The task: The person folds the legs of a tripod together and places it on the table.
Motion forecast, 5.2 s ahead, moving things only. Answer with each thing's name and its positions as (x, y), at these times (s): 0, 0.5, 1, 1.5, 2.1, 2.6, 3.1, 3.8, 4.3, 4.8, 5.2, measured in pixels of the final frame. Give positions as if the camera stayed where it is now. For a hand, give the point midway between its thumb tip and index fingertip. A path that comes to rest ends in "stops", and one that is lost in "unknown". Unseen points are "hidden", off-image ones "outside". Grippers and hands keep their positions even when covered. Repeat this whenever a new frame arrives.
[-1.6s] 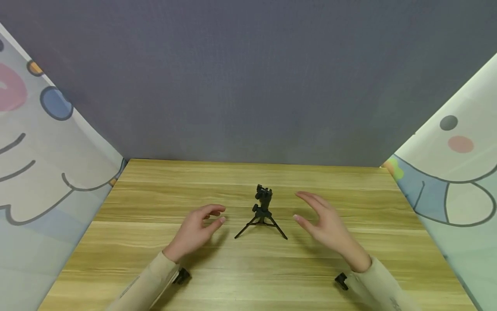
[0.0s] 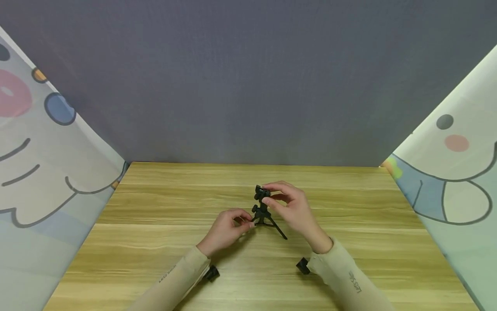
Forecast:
right hand: (263, 196) (263, 196) (263, 196) (262, 195) (263, 194) (264, 194) (265, 194) (269, 197) (273, 208) (279, 219) (274, 224)

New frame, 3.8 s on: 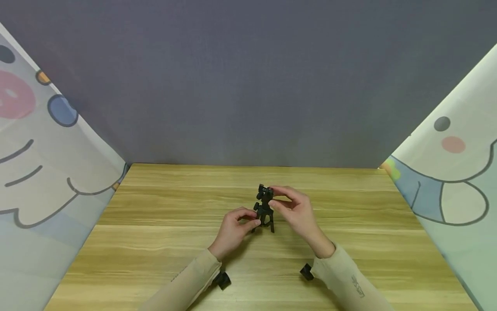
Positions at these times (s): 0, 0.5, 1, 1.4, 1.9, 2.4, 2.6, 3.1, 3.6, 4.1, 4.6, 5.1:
right hand: (270, 198) (274, 208) (279, 219) (275, 225) (271, 225) (272, 226) (272, 226) (271, 226) (268, 231) (268, 234) (277, 223) (276, 224)

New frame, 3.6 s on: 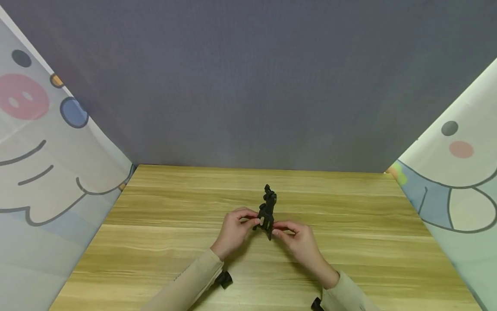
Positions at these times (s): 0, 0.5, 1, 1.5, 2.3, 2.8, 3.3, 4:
left hand: (260, 223) (259, 221) (264, 227) (263, 224) (262, 223) (262, 223) (260, 224) (261, 235)
right hand: (272, 234) (272, 236) (281, 226) (280, 226) (274, 230) (273, 230) (278, 224) (285, 203)

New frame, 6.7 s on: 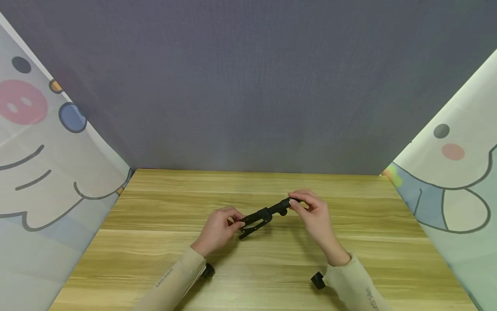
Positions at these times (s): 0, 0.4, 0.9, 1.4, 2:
left hand: (243, 226) (240, 222) (238, 216) stops
right hand: (291, 201) (290, 208) (288, 216) stops

